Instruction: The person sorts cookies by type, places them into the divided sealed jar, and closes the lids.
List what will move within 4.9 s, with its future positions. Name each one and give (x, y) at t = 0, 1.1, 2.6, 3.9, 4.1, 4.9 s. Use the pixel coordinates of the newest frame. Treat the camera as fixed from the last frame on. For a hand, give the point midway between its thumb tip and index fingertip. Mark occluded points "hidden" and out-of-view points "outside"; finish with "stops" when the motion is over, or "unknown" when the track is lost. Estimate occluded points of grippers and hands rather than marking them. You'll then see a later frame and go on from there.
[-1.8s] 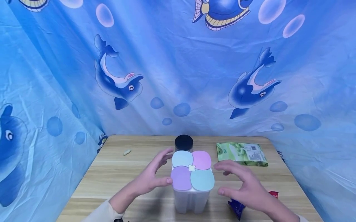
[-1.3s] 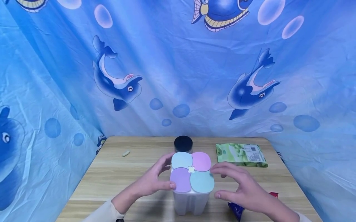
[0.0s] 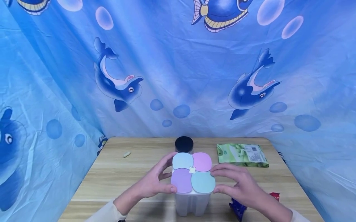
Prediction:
mint green flip lid: (203, 182) (201, 169) stops
blue cookie packet: (238, 208) (238, 208) (238, 208) (246, 210) (245, 209) (243, 211)
left hand: (174, 169) (175, 170) (191, 178) stops
right hand: (209, 185) (205, 162) (212, 159) (227, 204) (233, 207) (238, 209)

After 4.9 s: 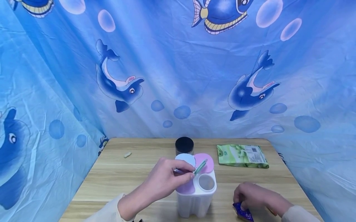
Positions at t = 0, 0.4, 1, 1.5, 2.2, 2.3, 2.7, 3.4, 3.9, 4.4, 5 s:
blue cookie packet: (243, 212) (236, 196) (223, 170) (206, 178) (205, 183) (205, 184) (205, 186) hidden hidden hidden hidden
right hand: (238, 209) (233, 192) (226, 165) (210, 176) (206, 185) (206, 186) (204, 189) (203, 185) (246, 172) (254, 185) (251, 189)

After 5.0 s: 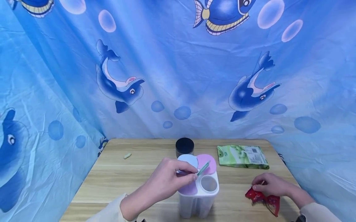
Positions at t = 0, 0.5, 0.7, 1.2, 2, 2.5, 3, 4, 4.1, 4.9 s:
red cookie packet: (255, 195) (256, 197) (255, 194) (250, 176) (231, 172) (214, 179) (210, 183) hidden hidden hidden
right hand: (252, 190) (252, 192) (252, 190) (246, 174) (231, 167) (219, 176) (211, 186) (205, 192) (207, 190) (262, 180)

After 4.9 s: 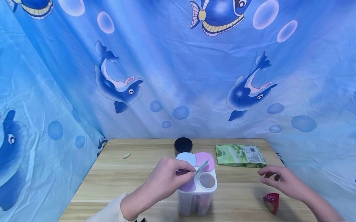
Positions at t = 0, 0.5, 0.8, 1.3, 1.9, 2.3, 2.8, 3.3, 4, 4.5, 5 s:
red cookie packet with tan edge: (271, 202) (271, 202) (271, 202) (270, 202) (263, 184) (251, 166) (232, 168) (214, 172) (205, 178) (206, 184) (206, 184)
right hand: (258, 178) (272, 191) (272, 192) (271, 198) (265, 182) (253, 165) (236, 168) (218, 173) (209, 185) (204, 190) (213, 156)

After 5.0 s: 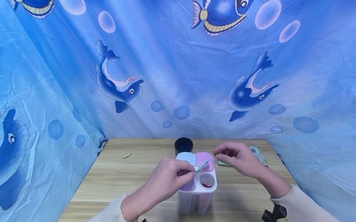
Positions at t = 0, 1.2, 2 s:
mint green flip lid: (202, 166) (206, 178) (206, 180)
left hand: (192, 176) (174, 163) (176, 168)
right hand: (214, 157) (216, 176) (211, 168)

